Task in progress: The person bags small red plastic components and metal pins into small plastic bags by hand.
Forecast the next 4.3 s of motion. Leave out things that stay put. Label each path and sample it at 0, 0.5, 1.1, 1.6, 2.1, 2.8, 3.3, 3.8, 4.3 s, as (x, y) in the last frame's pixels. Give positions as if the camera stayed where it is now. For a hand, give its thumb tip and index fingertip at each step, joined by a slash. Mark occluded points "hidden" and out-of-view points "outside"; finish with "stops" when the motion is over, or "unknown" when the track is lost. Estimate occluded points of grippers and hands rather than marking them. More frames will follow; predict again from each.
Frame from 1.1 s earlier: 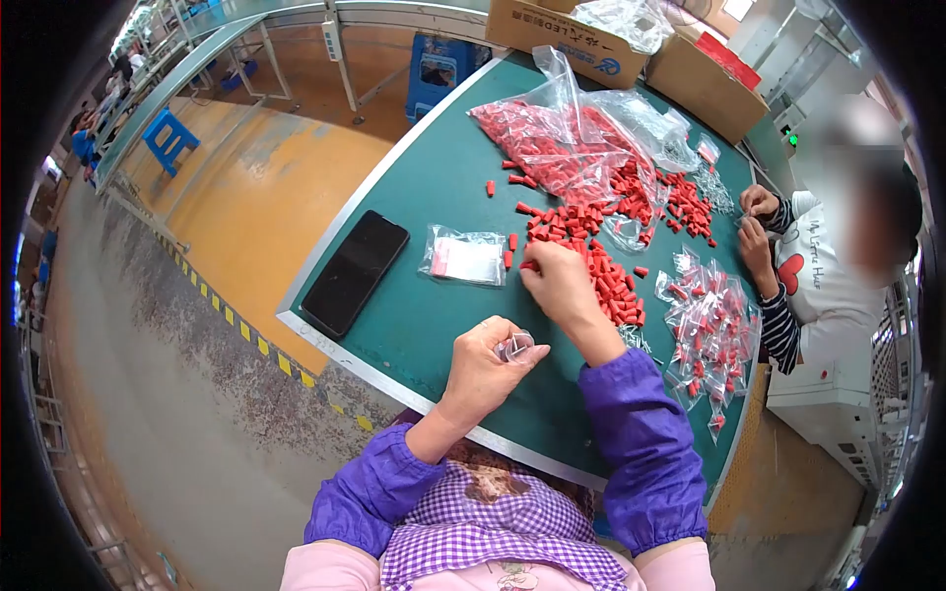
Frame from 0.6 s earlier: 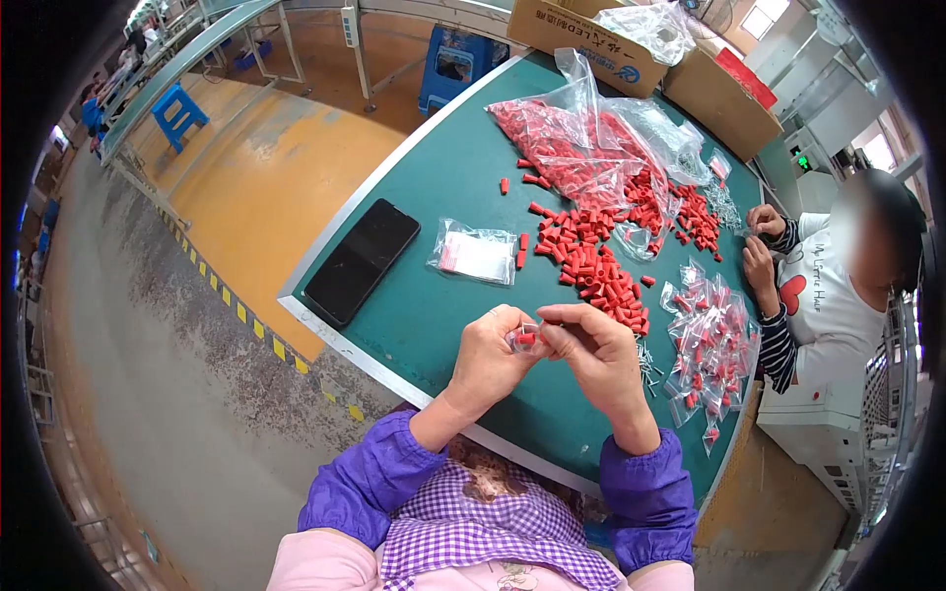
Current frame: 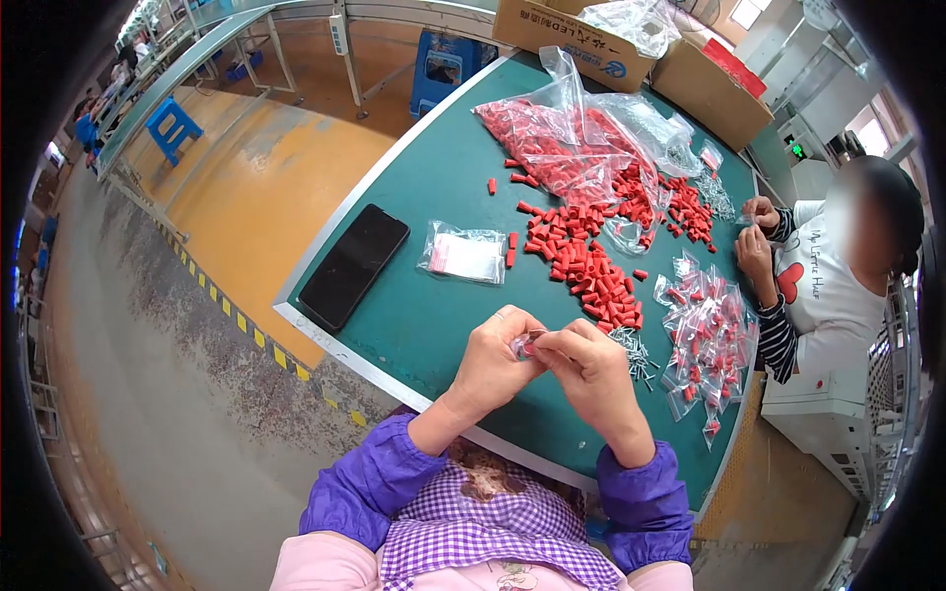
small clear zip bag with parts: (525, 346) (559, 350) (569, 343) (571, 349) (579, 361) hidden hidden hidden hidden
small red plastic caps: (536, 347) (556, 356) (570, 345) (572, 355) (575, 367) hidden hidden hidden hidden
bunch of empty clear zip bags: hidden (503, 343) (510, 347) (513, 346) (532, 356) (540, 369) (530, 363) (522, 373) (520, 382)
single empty clear zip bag: hidden hidden hidden hidden hidden hidden (554, 380) (570, 360) (558, 395)
left hand: (544, 352)/(537, 336) (545, 337)/(555, 337) (555, 345)/(557, 331) (556, 345)/(556, 338) (575, 358)/(575, 354) (542, 325)/(556, 309) (528, 317)/(539, 301) (546, 335)/(560, 340) (566, 375)/(567, 370)
right hand: (541, 354)/(543, 342) (577, 353)/(582, 341) (586, 343)/(588, 340) (590, 341)/(594, 342) (585, 353)/(591, 352) (726, 333)/(731, 332) (576, 368)/(566, 377) (596, 370)/(584, 372) (569, 387)/(567, 379)

